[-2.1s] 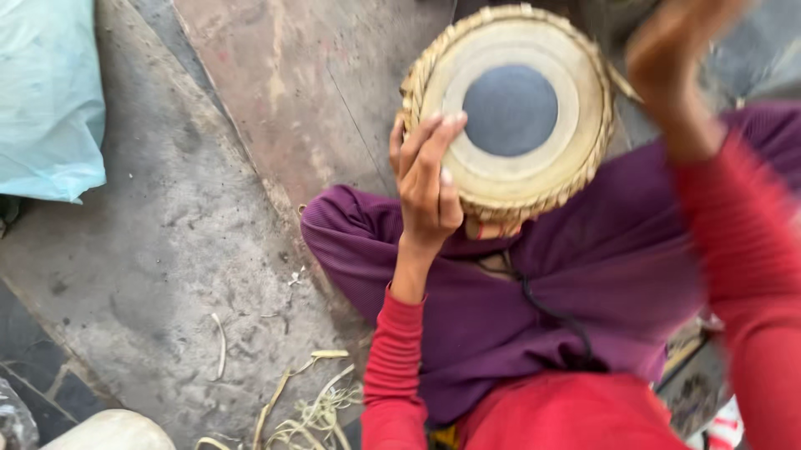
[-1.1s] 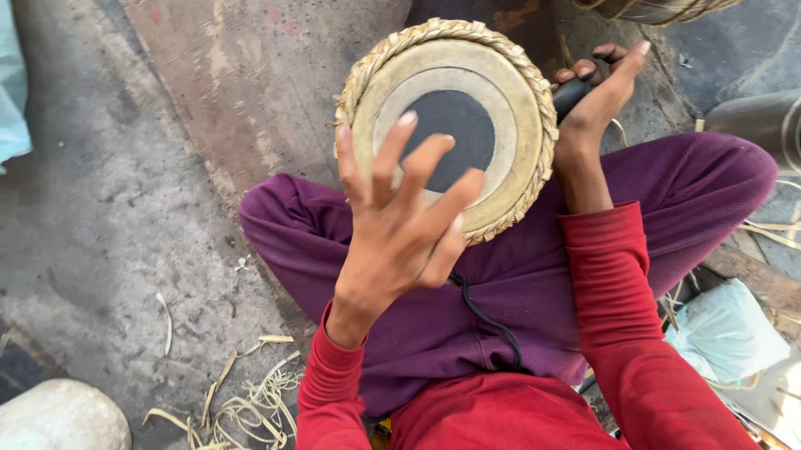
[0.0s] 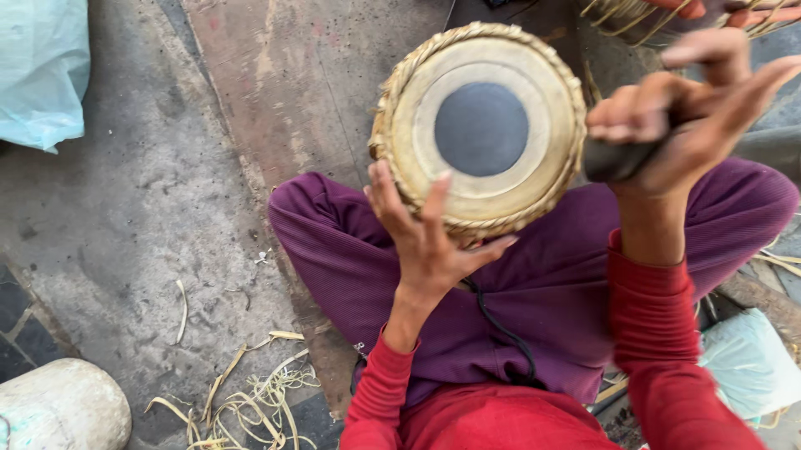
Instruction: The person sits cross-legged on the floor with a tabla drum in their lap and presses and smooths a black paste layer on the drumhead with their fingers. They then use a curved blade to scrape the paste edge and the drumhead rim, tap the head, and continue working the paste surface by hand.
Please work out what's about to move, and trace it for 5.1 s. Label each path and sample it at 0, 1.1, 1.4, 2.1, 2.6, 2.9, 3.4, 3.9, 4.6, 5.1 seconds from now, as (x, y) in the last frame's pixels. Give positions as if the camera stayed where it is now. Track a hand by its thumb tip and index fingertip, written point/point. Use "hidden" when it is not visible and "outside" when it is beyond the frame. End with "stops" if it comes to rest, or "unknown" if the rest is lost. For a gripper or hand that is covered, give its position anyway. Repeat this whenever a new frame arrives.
tabla drum with braided rim: (479, 131) (481, 130) (502, 138) (495, 147) (498, 149) (492, 157) (492, 157) (492, 157) (547, 135) (532, 142)
smooth black polishing stone: (619, 156) (623, 153) (624, 152) (622, 153) (624, 152) (619, 150) (614, 158) (647, 161) hidden hidden
left hand: (508, 237)/(437, 181) (492, 226)/(397, 156) (450, 230)/(414, 144) (432, 225)/(412, 142) (421, 234)/(413, 146) (510, 297)/(489, 211) (500, 265)/(471, 187) (571, 318)/(563, 223) (510, 208)/(472, 156) (497, 206)/(460, 157)
right hand: (775, 77)/(656, 66) (500, 101)/(523, 51) (745, 75)/(694, 74) (711, 95)/(649, 86) (714, 102)/(658, 91) (713, 100)/(651, 95) (714, 109)/(650, 107) (800, 150)/(709, 111) (527, 172)/(515, 148) (564, 126)/(565, 102)

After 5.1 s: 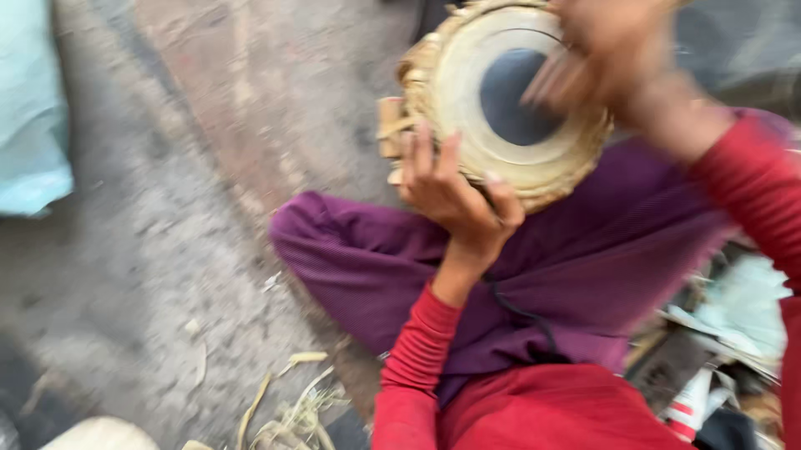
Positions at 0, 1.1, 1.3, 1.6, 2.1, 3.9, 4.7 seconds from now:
tabla drum with braided rim: (511, 103) (470, 119) (468, 115) (471, 124) (449, 140) (458, 136) (458, 136)
smooth black polishing stone: hidden (609, 248) (523, 333) (505, 290) stops
curved metal blade: outside outside outside outside hidden outside (323, 48)
left hand: (489, 169)/(445, 129) (428, 184)/(381, 154) (415, 179)/(361, 147) (416, 194)/(362, 151) (384, 219)/(348, 186) outside (348, 66)/(336, 39)
right hand: (538, 82)/(534, 60) (705, 204)/(635, 211) (529, 314)/(515, 304) (598, 172)/(591, 153) (561, 83)/(519, 81) outside outside

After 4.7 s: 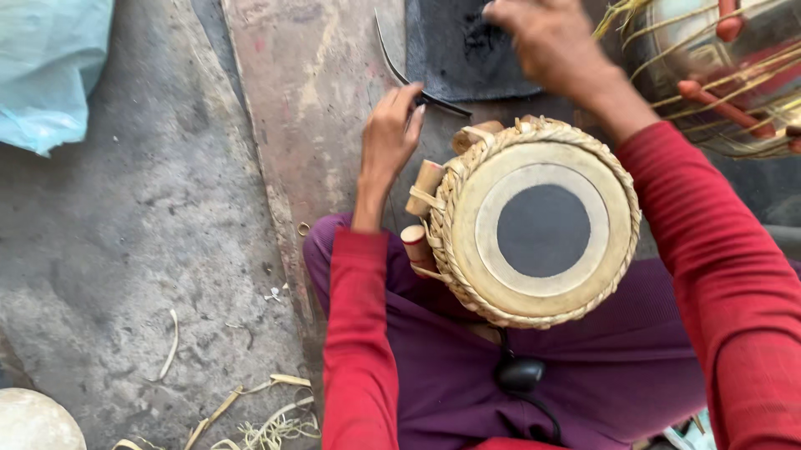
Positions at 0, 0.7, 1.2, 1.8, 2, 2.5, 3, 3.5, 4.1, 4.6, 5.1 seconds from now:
small lump of black paste: hidden hidden hidden hidden hidden hidden hidden hidden (691, 137) (506, 221) (519, 222)
left hand: (423, 106)/(421, 78) (401, 148)/(392, 126) (397, 144)/(386, 121) (402, 144)/(391, 120) (404, 143)/(393, 119) (406, 141)/(394, 117) (409, 141)/(396, 118) (411, 156)/(424, 135) (412, 203)/(423, 183) (460, 160)/(455, 117) (509, 170)/(492, 107)
right hand: (517, 43)/(493, 17) (482, 77)/(485, 40) (514, 41)/(501, 13) (506, 46)/(495, 35) (510, 37)/(500, 12) (502, 38)/(493, 29) (497, 50)/(484, 39) (636, 47)/(644, 42) (714, 156)/(760, 132) (557, 252)/(538, 235) (550, 276)/(547, 271)

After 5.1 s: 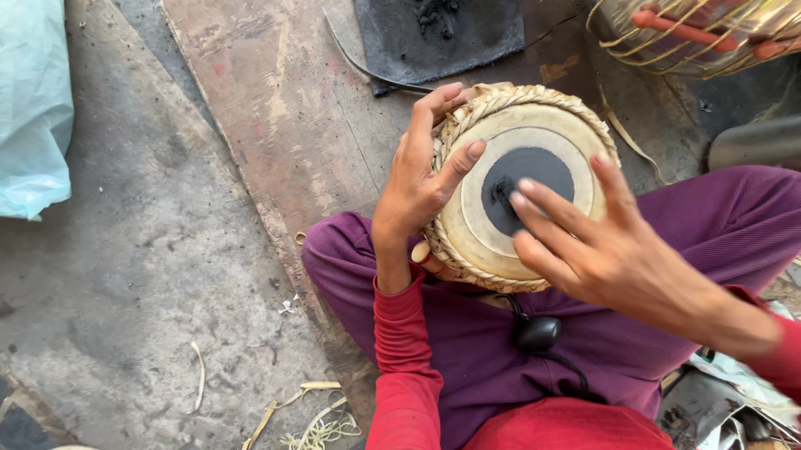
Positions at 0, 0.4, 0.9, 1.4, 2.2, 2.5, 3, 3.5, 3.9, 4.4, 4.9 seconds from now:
left hand: (482, 142)/(454, 85) (477, 138)/(452, 86) (477, 140)/(456, 94) (474, 144)/(458, 90) (472, 146)/(458, 92) (471, 146)/(460, 93) (469, 146)/(461, 100) (472, 152)/(464, 101) (472, 153)/(465, 106) stops
right hand: (542, 235)/(538, 231) (556, 221)/(547, 226) (567, 226)/(559, 198) (583, 221)/(556, 203) (575, 227)/(559, 210) (578, 216)/(555, 195) (569, 230)/(563, 202) (568, 217)/(541, 193) (551, 212)/(518, 191) (543, 206)/(513, 185) (534, 226)/(512, 201)

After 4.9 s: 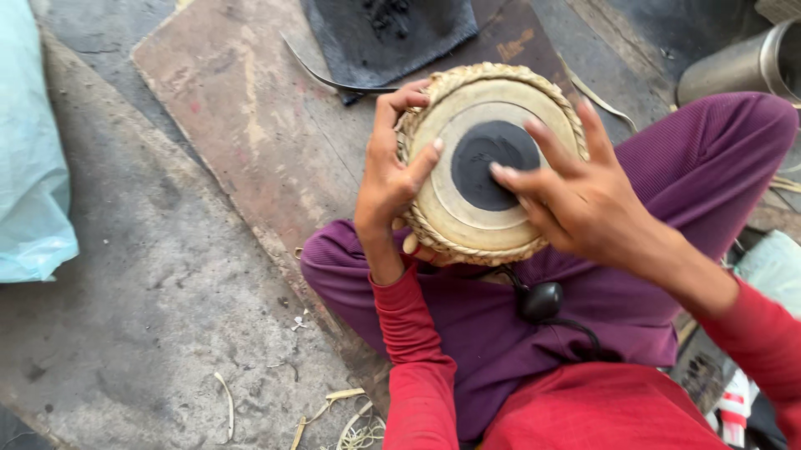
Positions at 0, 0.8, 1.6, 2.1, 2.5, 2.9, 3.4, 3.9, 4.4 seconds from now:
right hand: (516, 199)/(489, 179) (538, 209)/(516, 191) (532, 202)/(496, 189) (529, 188)/(504, 167) (532, 169)/(504, 147) (524, 177)/(487, 163) (517, 192)/(483, 173) (521, 192)/(485, 183) (523, 205)/(486, 190)

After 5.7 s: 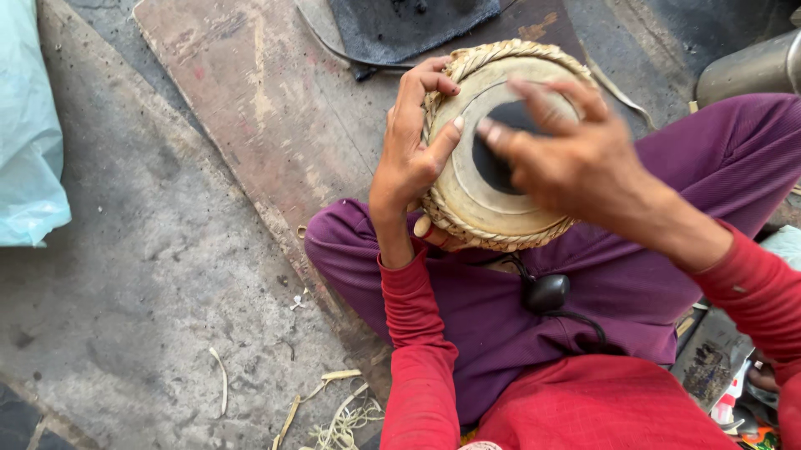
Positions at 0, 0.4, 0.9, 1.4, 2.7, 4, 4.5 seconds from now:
small lump of black paste: (499, 160) (507, 142) (517, 141) (513, 134) (513, 143) stops
left hand: (456, 124)/(448, 89) (447, 119)/(437, 84) (472, 100)/(445, 54) (466, 100)/(443, 64) (465, 111)/(436, 82) stops
right hand: (527, 172)/(500, 150) (565, 154)/(576, 128) (571, 138)/(549, 118) (546, 175)/(523, 153) (561, 146)/(535, 123) (559, 154)/(529, 129) (549, 150)/(521, 125)

